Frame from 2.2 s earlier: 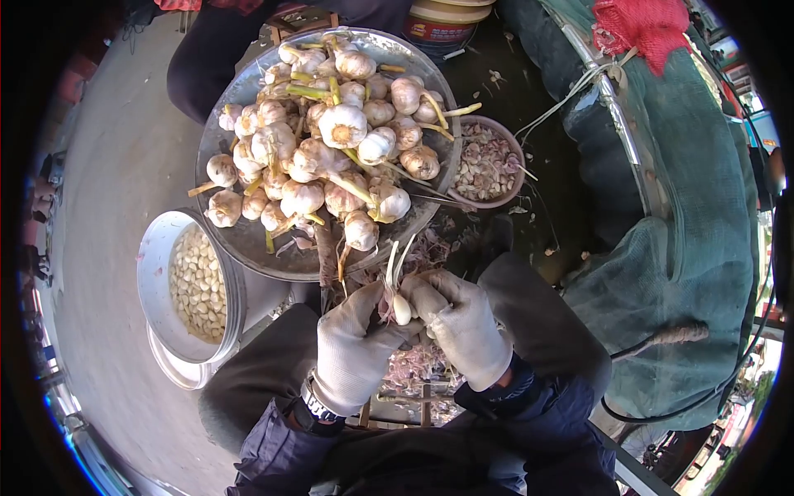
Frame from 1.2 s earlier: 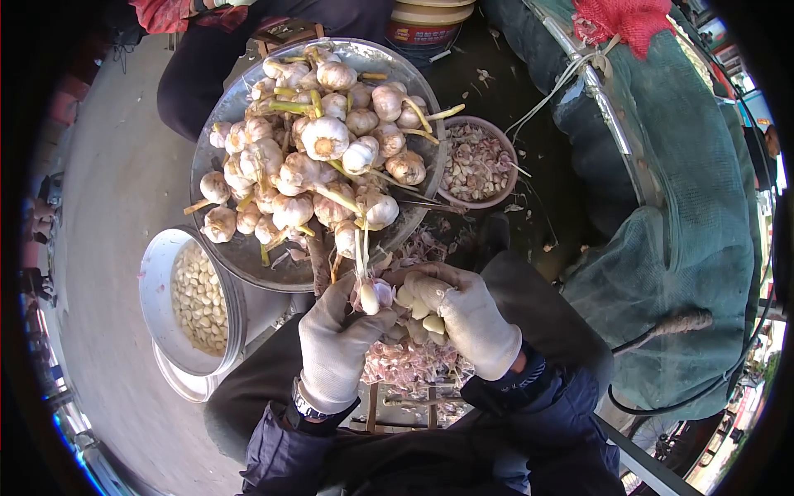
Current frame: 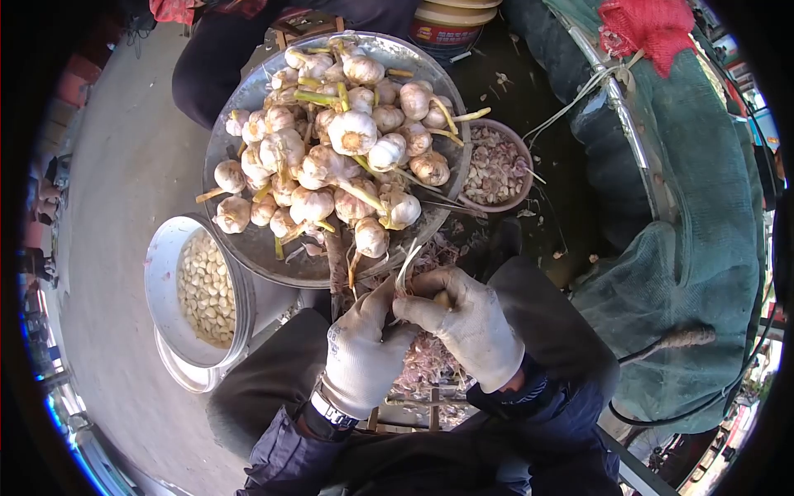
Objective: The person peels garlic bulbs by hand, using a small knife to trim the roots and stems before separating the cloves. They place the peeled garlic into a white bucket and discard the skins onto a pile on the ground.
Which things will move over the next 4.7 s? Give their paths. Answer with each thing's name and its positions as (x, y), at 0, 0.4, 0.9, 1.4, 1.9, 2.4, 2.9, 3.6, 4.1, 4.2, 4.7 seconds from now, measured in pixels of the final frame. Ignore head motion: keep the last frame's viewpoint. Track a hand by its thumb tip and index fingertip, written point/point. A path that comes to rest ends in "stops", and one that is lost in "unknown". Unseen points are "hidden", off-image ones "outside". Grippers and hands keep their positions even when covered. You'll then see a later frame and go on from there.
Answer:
purple-skinned garlic piece: (402, 295) (408, 312) (399, 351) (379, 481) (372, 486) (382, 484) (386, 490) (406, 481) (389, 467) (387, 468) (351, 460)
handful of peeled garlic cloves: (443, 300) (444, 332) (455, 375) hidden hidden hidden (439, 483) (439, 471) (445, 470) (446, 469) (453, 468)
left hand: (409, 321)/(402, 281) (415, 336)/(413, 301) (411, 375)/(414, 351) outside/(395, 475) outside/(380, 477) outside/(395, 483) outside/(398, 486) (413, 491)/(417, 480) (400, 470)/(403, 464) (399, 470)/(401, 466) (353, 470)/(357, 473)
right hand: (405, 308)/(412, 295) (423, 299)/(414, 299) (427, 345)/(409, 343) (406, 477)/(396, 458) outside/(389, 481) (412, 482)/(400, 470) (423, 477)/(416, 467) (430, 467)/(422, 460) (407, 489)/(402, 473) (409, 486)/(404, 472) (447, 448)/(437, 465)

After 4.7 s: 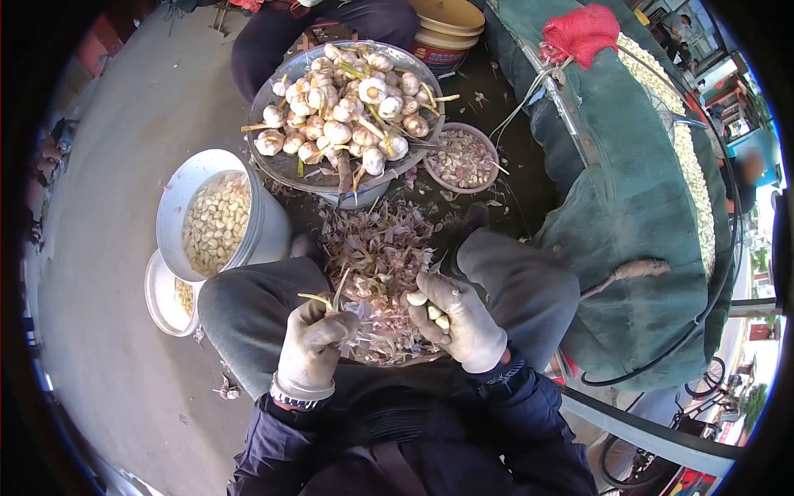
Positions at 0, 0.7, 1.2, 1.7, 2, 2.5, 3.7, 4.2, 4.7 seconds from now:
purple-skinned garlic piece: (337, 310) (293, 288) (260, 289) (279, 276) (312, 291) (362, 299) (398, 333) (399, 357) (410, 358)
handful of peeled garlic cloves: (432, 311) (362, 264) (201, 197) hidden hidden hidden hidden hidden hidden
left hand: (337, 325)/(340, 329) (297, 302)/(301, 299) (268, 294)/(276, 293) (281, 298)/(290, 272) (322, 310)/(321, 290) (362, 330)/(357, 301) (382, 354)/(385, 318) (391, 357)/(397, 331) (396, 361)/(414, 330)
right hand: (426, 275)/(417, 310) (360, 244)/(352, 255) (240, 180)/(237, 198) (295, 267)/(298, 266) (327, 290)/(329, 277) (366, 316)/(372, 300) (403, 359)/(389, 327) (406, 366)/(401, 348) (410, 375)/(412, 354)

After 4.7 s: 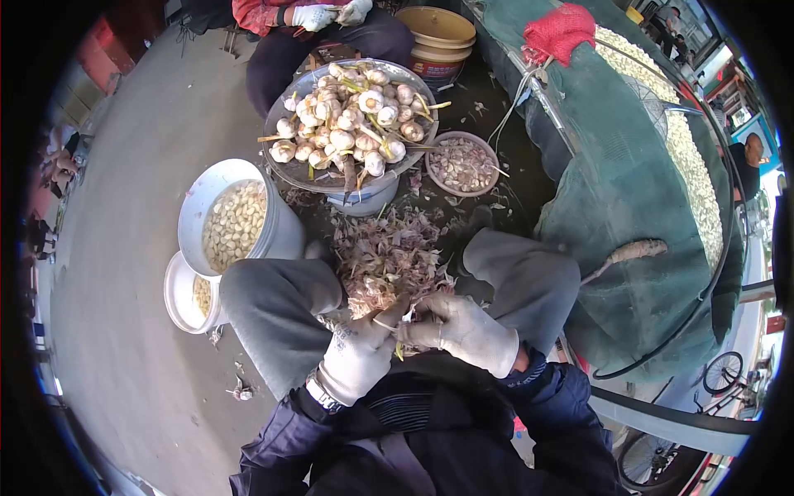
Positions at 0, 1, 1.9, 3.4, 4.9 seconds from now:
purple-skinned garlic piece: (403, 327) (388, 310) (362, 291) (402, 307) (400, 310)
left hand: (391, 332)/(406, 300) (389, 319)/(398, 318) (363, 303)/(375, 301) (393, 306)/(395, 300) (396, 321)/(405, 298)
right hand: (402, 341)/(406, 325) (408, 308)/(402, 320) (418, 288)/(412, 296) (407, 320)/(399, 308) (405, 311)/(401, 310)

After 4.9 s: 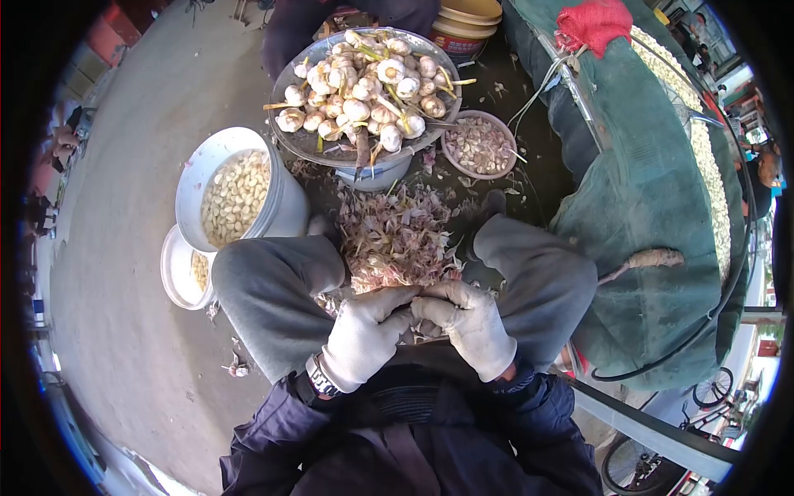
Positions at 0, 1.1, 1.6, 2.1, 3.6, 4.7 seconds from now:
purple-skinned garlic piece: (413, 304) (424, 296) (420, 296) (416, 296) (418, 303) (374, 276)
left hand: (407, 316)/(418, 291) (417, 306)/(424, 292) (426, 309)/(427, 282) (414, 314)/(421, 290) (408, 308)/(430, 295) (375, 277)/(388, 276)
right hand: (419, 306)/(414, 303) (435, 288)/(423, 295) (430, 302)/(417, 284) (420, 292)/(421, 287) (424, 320)/(428, 309) (430, 309)/(429, 290)

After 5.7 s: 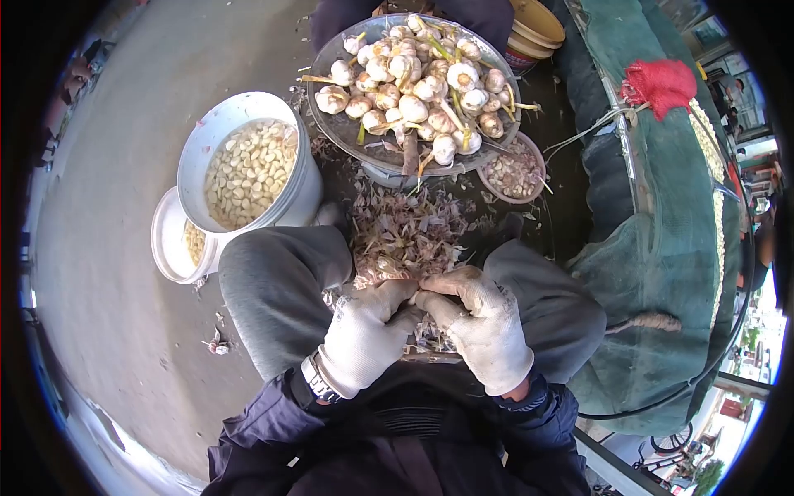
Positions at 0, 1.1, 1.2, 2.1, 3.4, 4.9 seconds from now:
purple-skinned garlic piece: (413, 295) (364, 257) (366, 254) (374, 263) (444, 322) (456, 315)
small metal knife: (496, 146) (496, 146) (501, 147) (410, 298) (505, 318) (495, 311)
left hand: (408, 310)/(413, 292) (362, 264)/(377, 257) (364, 263)/(379, 256) (372, 270)/(389, 267) (442, 329)/(445, 318) (454, 331)/(453, 308)
right hand: (423, 308)/(427, 289) (498, 182)/(497, 170) (522, 152)/(528, 141) (449, 328)/(431, 311) (480, 336)/(480, 318) (477, 312)/(472, 299)

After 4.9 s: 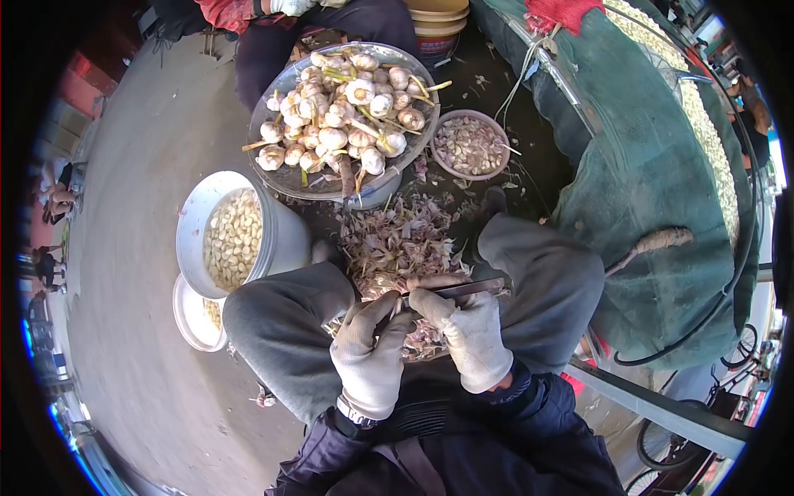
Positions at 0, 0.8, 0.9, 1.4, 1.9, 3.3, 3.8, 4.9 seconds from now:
purple-skinned garlic piece: (399, 304) (408, 316) (407, 316) (412, 316) (414, 315) (433, 332) (436, 336) (433, 326)
small metal knife: (459, 289) (484, 288) (489, 288) (478, 301) (474, 298) (484, 298) (482, 300) (475, 293)
left hand: (404, 319)/(393, 298) (407, 325)/(410, 310) (412, 324)/(414, 312) (411, 324)/(414, 312) (414, 326)/(411, 309) (419, 343)/(434, 331) (417, 346)/(433, 333) (420, 325)/(431, 320)
right hand: (416, 295)/(412, 285) (442, 298)/(437, 288) (450, 296)/(443, 286) (430, 316)/(428, 302) (432, 312)/(426, 302) (452, 326)/(444, 318) (451, 329)/(444, 323) (454, 303)/(442, 301)

